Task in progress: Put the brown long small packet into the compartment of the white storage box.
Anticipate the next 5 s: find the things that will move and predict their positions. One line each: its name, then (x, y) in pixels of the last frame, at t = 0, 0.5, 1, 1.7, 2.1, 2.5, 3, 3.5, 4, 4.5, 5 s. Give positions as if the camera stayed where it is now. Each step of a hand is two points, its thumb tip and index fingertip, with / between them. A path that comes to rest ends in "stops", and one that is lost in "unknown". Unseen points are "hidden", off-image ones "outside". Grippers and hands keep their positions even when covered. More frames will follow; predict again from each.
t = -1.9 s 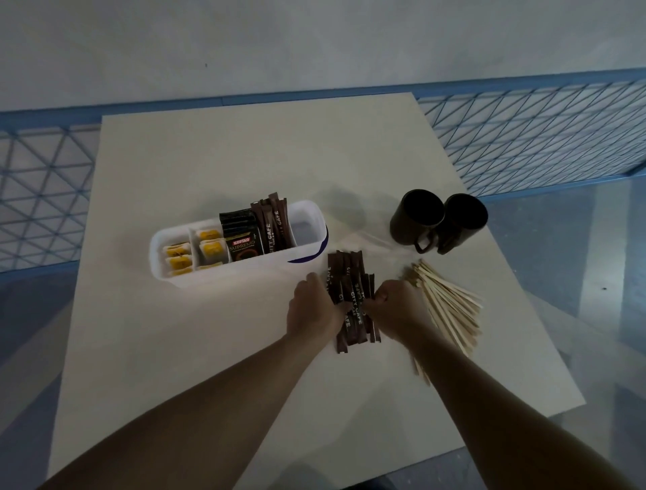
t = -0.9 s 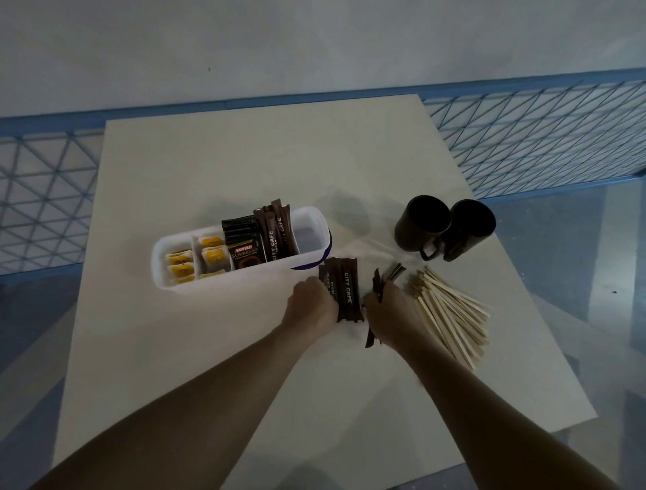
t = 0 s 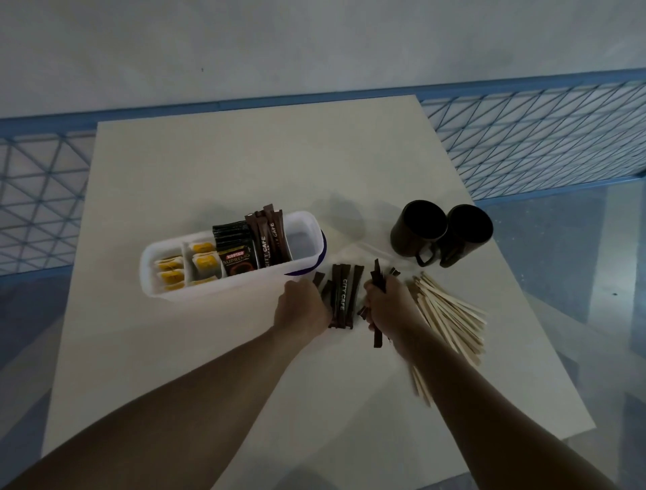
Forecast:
bunch of long brown packets: (319, 288) (306, 283) (248, 211) (256, 228) (254, 237) (250, 241) (255, 235) (258, 236) (258, 240) (257, 236) hidden
bunch of long brown packets: (378, 302) (353, 264) (296, 214) (283, 223) (280, 223) (274, 228) (283, 229) (279, 236) stops
left hand: (326, 299)/(315, 292) (313, 281)/(313, 276) (249, 199)/(259, 196) (259, 221)/(252, 197) (239, 229)/(233, 195) (234, 240)/(221, 207) (244, 237)/(227, 200) (253, 225)/(243, 201) (259, 220)/(253, 197) (241, 216)/(233, 187) (283, 225)/(283, 225)
right hand: (369, 282)/(363, 284) (345, 269)/(331, 264) (291, 206)/(277, 198) (268, 226)/(255, 216) (271, 216)/(259, 213) (263, 222)/(252, 218) (275, 244)/(282, 200) (269, 227)/(272, 181) (273, 227)/(265, 206) (278, 229)/(263, 183) (321, 227)/(311, 219)

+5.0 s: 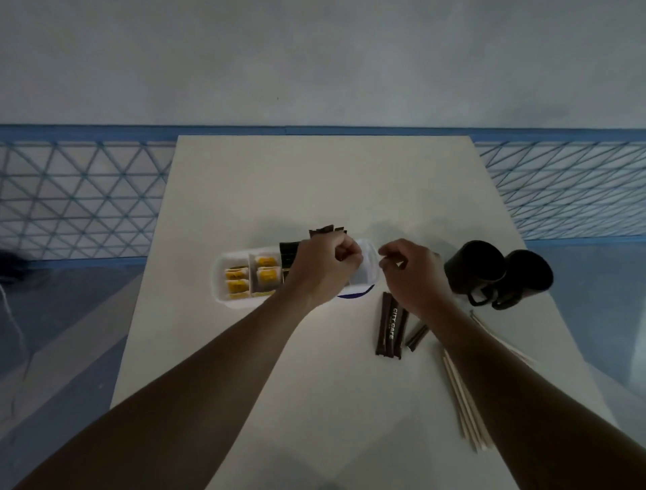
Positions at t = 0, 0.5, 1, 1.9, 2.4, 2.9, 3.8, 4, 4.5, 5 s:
bunch of long brown packets: (386, 324) (386, 324) (394, 323) (380, 332) (354, 256) (326, 258) (327, 257) (328, 257) (331, 257) (323, 268)
bunch of long brown packets: (400, 328) (400, 328) (421, 330) (425, 337) (387, 259) (346, 256) (338, 257) stops
left hand: (358, 253)/(357, 253) (388, 321)/(382, 319) (400, 326)/(382, 301) (382, 338)/(374, 329) (357, 255)/(355, 257) (333, 258)/(335, 266) (331, 247)/(321, 229) (329, 248)/(322, 226) (330, 244)/(323, 222) (411, 318)/(404, 316)
right hand: (389, 259)/(379, 250) (429, 326)/(432, 326) (407, 320)/(422, 309) (414, 325)/(418, 320) (382, 247)/(382, 246) (348, 260)/(342, 259) (349, 251)/(342, 230) (352, 256)/(346, 233) (372, 261)/(366, 245) (443, 316)/(437, 308)

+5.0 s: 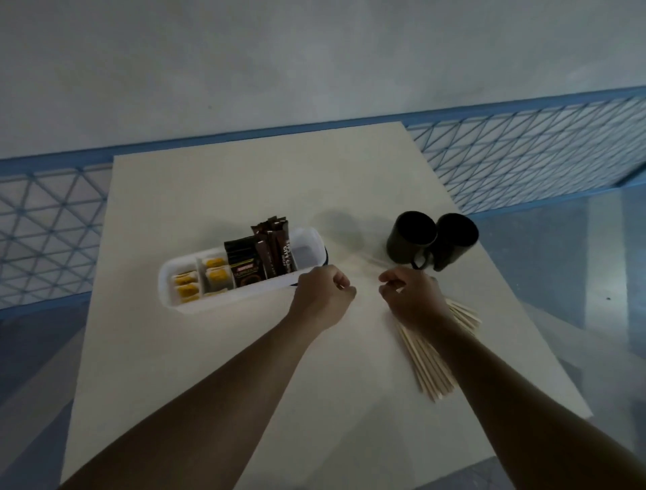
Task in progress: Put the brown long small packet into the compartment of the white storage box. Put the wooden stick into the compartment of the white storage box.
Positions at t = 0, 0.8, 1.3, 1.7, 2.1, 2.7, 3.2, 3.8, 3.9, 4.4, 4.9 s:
bunch of wooden sticks: hidden (416, 358) (413, 359) (399, 357) (384, 351) (368, 321) (323, 253) (293, 211) (294, 212) (307, 239) (296, 239)
bunch of wooden sticks: hidden (447, 316) (440, 323) (441, 319) (443, 316) (432, 303) (365, 248) (323, 211) (321, 214) (316, 222) (305, 237)
left hand: (355, 289)/(349, 289) (435, 330)/(413, 340) (416, 330)/(399, 326) (404, 323)/(405, 324) (392, 328)/(397, 320) (377, 300)/(382, 291) (322, 229)/(335, 221) (289, 194)/(294, 180) (292, 197)/(296, 183) (300, 210)/(297, 193) (281, 203)/(279, 186)
right hand: (385, 283)/(381, 277) (451, 312)/(450, 297) (450, 317)/(441, 312) (454, 314)/(444, 311) (461, 317)/(445, 310) (444, 309)/(433, 311) (368, 256)/(352, 255) (323, 217)/(309, 206) (319, 225)/(305, 210) (310, 226)/(304, 225) (307, 231)/(295, 232)

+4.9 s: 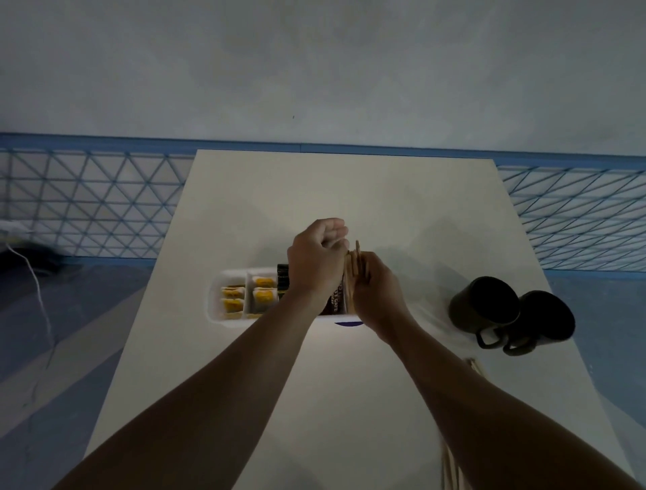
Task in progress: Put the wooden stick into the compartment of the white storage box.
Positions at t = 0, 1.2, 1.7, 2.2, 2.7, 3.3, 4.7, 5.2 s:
bunch of wooden sticks: hidden hidden hidden (463, 438) (473, 446) (465, 443) (376, 369) (358, 368)
bunch of wooden sticks: hidden hidden hidden (500, 436) (502, 436) (512, 430) (440, 376) (424, 378)
left hand: (340, 240)/(343, 221) (387, 328)/(389, 331) (442, 417)/(436, 409) (495, 422)/(462, 413) (479, 413)/(465, 411) (468, 411)/(456, 411) (384, 354)/(390, 347) (367, 349)/(379, 348)
right hand: (362, 273)/(348, 272) (423, 352)/(419, 342) (509, 415)/(508, 391) (498, 416)/(494, 412) (488, 419)/(494, 416) (505, 415)/(510, 423) (428, 367)/(430, 370) (412, 392)/(417, 392)

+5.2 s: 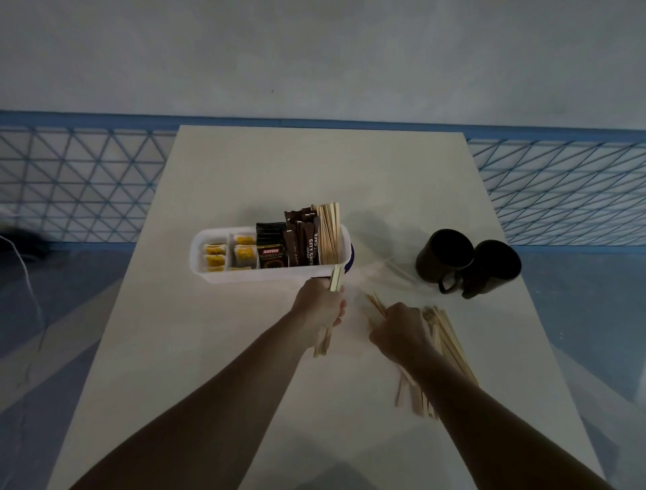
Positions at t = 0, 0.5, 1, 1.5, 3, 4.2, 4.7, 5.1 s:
bunch of wooden sticks: (329, 309) (323, 316) (330, 287) (322, 207) (324, 231) stops
bunch of wooden sticks: (391, 320) (385, 319) (390, 280) (364, 205) (336, 232) stops
left hand: (337, 292)/(348, 291) (330, 298)/(337, 296) (338, 267)/(349, 273) (320, 188)/(332, 185) (310, 198)/(305, 183) (327, 196)/(328, 191) (381, 272)/(378, 271) (409, 336)/(398, 334)
right hand: (380, 332)/(384, 333) (373, 330)/(379, 329) (378, 268)/(376, 284) (354, 193)/(345, 196) (349, 217)/(350, 192) (367, 233)/(354, 208) (404, 290)/(389, 278) (457, 341)/(451, 329)

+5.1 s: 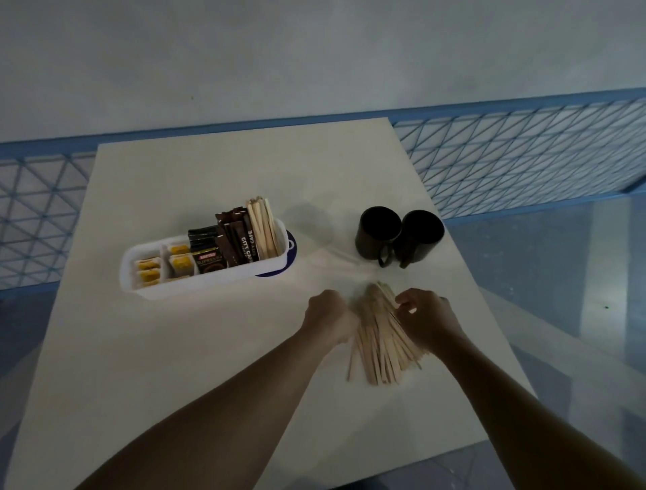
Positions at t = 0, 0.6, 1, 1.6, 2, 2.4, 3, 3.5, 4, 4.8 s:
bunch of wooden sticks: hidden (377, 342) (373, 347) (369, 344) (362, 340) (350, 332) (332, 311) (294, 259) (255, 205) (257, 221)
bunch of wooden sticks: hidden (400, 335) (402, 331) (407, 322) (403, 320) (398, 325) (382, 305) (333, 256) (293, 198) (273, 220)
left hand: (356, 314)/(347, 314) (397, 333)/(368, 316) (379, 319)/(369, 316) (370, 319)/(363, 316) (371, 325)/(363, 318) (354, 326)/(355, 323) (343, 303)/(346, 307) (296, 254)/(311, 251) (257, 197)/(267, 188) (259, 206)/(259, 196)
right hand: (400, 309)/(394, 300) (395, 327)/(398, 319) (397, 324)/(398, 329) (402, 321)/(402, 326) (387, 322)/(400, 326) (393, 323)/(398, 329) (374, 299)/(372, 304) (332, 258)/(318, 253) (291, 204)/(277, 196) (272, 219)/(264, 206)

